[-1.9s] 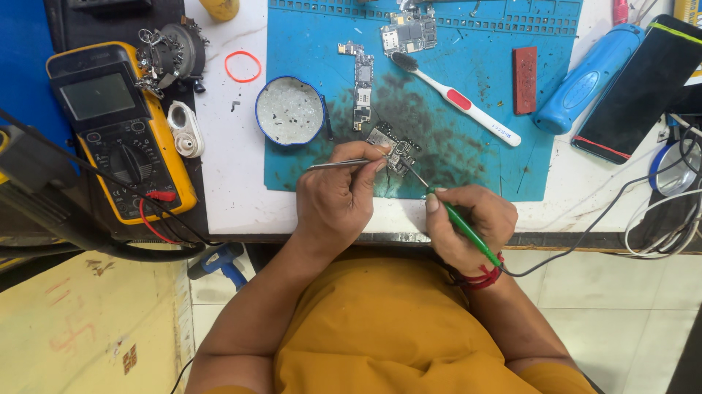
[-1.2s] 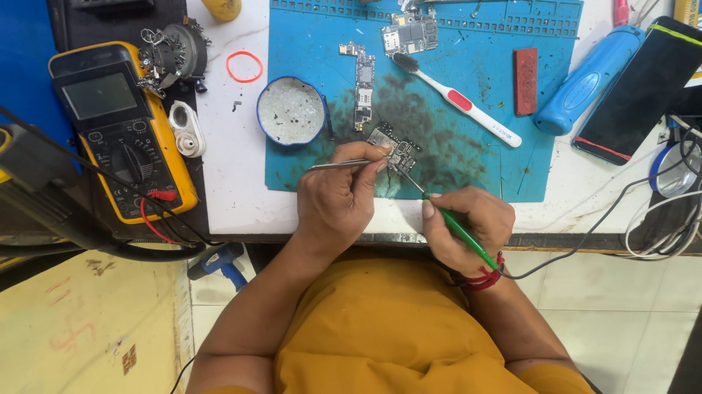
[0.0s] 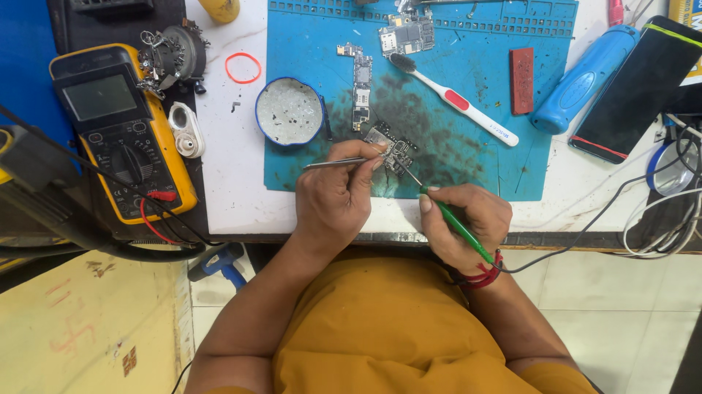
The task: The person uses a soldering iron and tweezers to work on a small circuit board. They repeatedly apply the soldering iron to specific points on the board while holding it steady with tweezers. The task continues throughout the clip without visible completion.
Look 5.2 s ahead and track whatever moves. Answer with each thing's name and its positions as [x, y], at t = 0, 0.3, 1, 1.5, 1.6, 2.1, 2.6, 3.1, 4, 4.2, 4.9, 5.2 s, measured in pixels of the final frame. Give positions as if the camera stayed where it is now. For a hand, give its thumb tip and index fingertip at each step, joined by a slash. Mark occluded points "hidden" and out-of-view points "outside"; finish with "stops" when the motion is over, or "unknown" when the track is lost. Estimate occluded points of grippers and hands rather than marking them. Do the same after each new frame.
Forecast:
green soldering iron: [451, 218] [449, 219] [448, 218] [447, 218] [447, 220] [448, 219] [445, 218] [461, 217] [451, 178] [465, 207] [454, 208] [453, 208]
right hand: [427, 198]/[434, 195] [425, 198]/[432, 195] [422, 196]/[430, 192] [422, 199]/[430, 194] [422, 199]/[430, 194] [421, 200]/[429, 195] [420, 198]/[428, 193] [434, 192]/[434, 181] [429, 180]/[447, 147] [440, 183]/[446, 174] [432, 188]/[444, 187] [433, 188]/[442, 187]

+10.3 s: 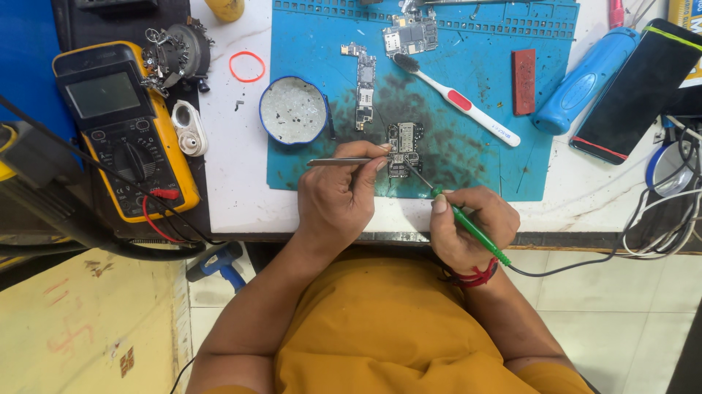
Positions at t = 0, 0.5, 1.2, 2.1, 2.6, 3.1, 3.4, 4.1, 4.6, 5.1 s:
green soldering iron: [462, 218] [462, 218] [438, 194] [465, 213] [462, 214] [461, 214] [462, 214] [463, 216] [463, 220] [461, 222]
right hand: [441, 194]/[451, 198] [444, 195]/[451, 194] [406, 181]/[421, 150] [447, 192]/[456, 183] [441, 192]/[453, 193] [440, 192]/[453, 195] [442, 193]/[453, 197] [444, 194]/[453, 198] [442, 196]/[452, 201] [441, 199]/[453, 203]

